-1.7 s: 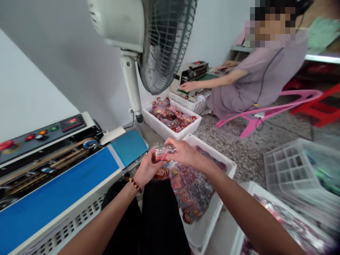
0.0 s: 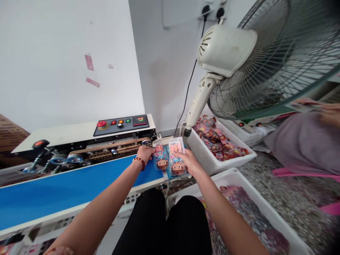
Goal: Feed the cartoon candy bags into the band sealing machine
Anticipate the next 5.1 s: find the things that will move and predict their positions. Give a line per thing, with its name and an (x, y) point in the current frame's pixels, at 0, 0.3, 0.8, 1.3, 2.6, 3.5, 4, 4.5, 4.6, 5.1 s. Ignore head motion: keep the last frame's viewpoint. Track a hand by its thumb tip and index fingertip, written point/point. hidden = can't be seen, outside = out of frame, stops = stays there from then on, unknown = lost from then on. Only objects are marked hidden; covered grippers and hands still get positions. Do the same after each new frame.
small stack of cartoon candy bags: (177, 158) (175, 156) (171, 156) (174, 156) (174, 156) (173, 156) (171, 157) (173, 157) (173, 156) (169, 159)
cartoon candy bag: (161, 156) (144, 161) (97, 175) (97, 175) hidden hidden hidden hidden hidden hidden
cartoon candy bag: hidden hidden hidden (147, 160) (19, 191) hidden hidden hidden hidden hidden
cartoon candy bag: hidden hidden hidden hidden (162, 157) (90, 177) (90, 177) hidden hidden hidden
cartoon candy bag: hidden hidden hidden hidden hidden (164, 158) (75, 183) stops
cartoon candy bag: hidden hidden hidden hidden hidden hidden hidden (156, 159) (145, 161) (98, 174)
left hand: (157, 149)/(153, 154) (140, 154)/(138, 157) (162, 150)/(161, 153) (140, 154)/(139, 156) (155, 150)/(154, 153) (157, 150)/(155, 154) (145, 155)/(144, 156) (150, 149)/(149, 154) (139, 152)/(137, 156) (165, 150)/(163, 154)
right hand: (172, 153)/(173, 150) (170, 153)/(170, 150) (167, 153)/(167, 150) (169, 153)/(170, 150) (169, 152)/(171, 150) (168, 153)/(170, 150) (168, 153)/(168, 151) (169, 152)/(169, 152) (170, 153)/(169, 152) (165, 153)/(166, 154)

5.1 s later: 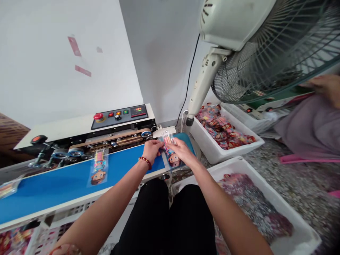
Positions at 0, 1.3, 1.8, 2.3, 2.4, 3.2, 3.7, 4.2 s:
thick stack of cartoon candy bags: hidden (222, 242) (218, 240) (215, 235) (217, 237) (235, 190) (196, 156) (183, 147)
right hand: (166, 144)/(167, 145) (227, 237)/(230, 230) (218, 231)/(218, 227) (208, 226)/(211, 221) (211, 227)/(214, 224) (248, 188)/(251, 184) (211, 153)/(200, 145) (180, 142)/(179, 139)

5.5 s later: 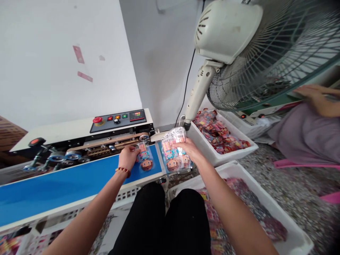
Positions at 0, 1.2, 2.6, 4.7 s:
cartoon candy bag: (145, 157) (26, 186) hidden hidden
left hand: (139, 150)/(137, 150) (148, 149)/(147, 150) (162, 143)/(160, 146) (136, 150)/(133, 148)

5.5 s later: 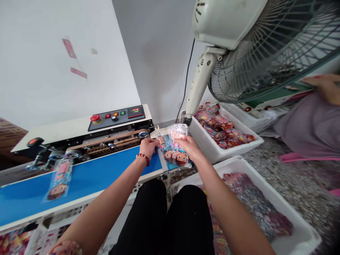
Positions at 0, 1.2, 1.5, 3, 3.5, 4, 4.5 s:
cartoon candy bag: (165, 147) (64, 178) (64, 178) hidden hidden hidden hidden
cartoon candy bag: hidden (160, 149) (140, 155) (13, 187) hidden hidden hidden
cartoon candy bag: hidden hidden hidden hidden hidden (159, 150) (17, 187)
left hand: (160, 140)/(157, 143) (156, 140)/(153, 144) (136, 147)/(132, 146) (164, 145)/(164, 145) (171, 142)/(169, 147) (154, 142)/(152, 147) (149, 147)/(148, 147)

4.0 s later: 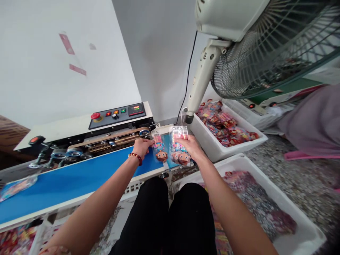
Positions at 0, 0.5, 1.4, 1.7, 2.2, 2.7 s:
thick stack of cartoon candy bags: (181, 147) (179, 146) (179, 147) (177, 147) (171, 149) (177, 149)
cartoon candy bag: (160, 148) (16, 185) (16, 185) (16, 185) hidden hidden
cartoon candy bag: hidden hidden (166, 148) (151, 149) (106, 163) (106, 163)
cartoon candy bag: hidden hidden hidden hidden (164, 152) (145, 151)
left hand: (155, 140)/(153, 145) (151, 145)/(150, 145) (159, 142)/(160, 144) (143, 143)/(145, 146) (161, 141)/(161, 145) (139, 144)/(138, 147)
right hand: (175, 139)/(175, 140) (172, 140)/(172, 140) (173, 140)/(173, 139) (171, 140)/(172, 140) (165, 141)/(166, 142) (168, 141)/(172, 141)

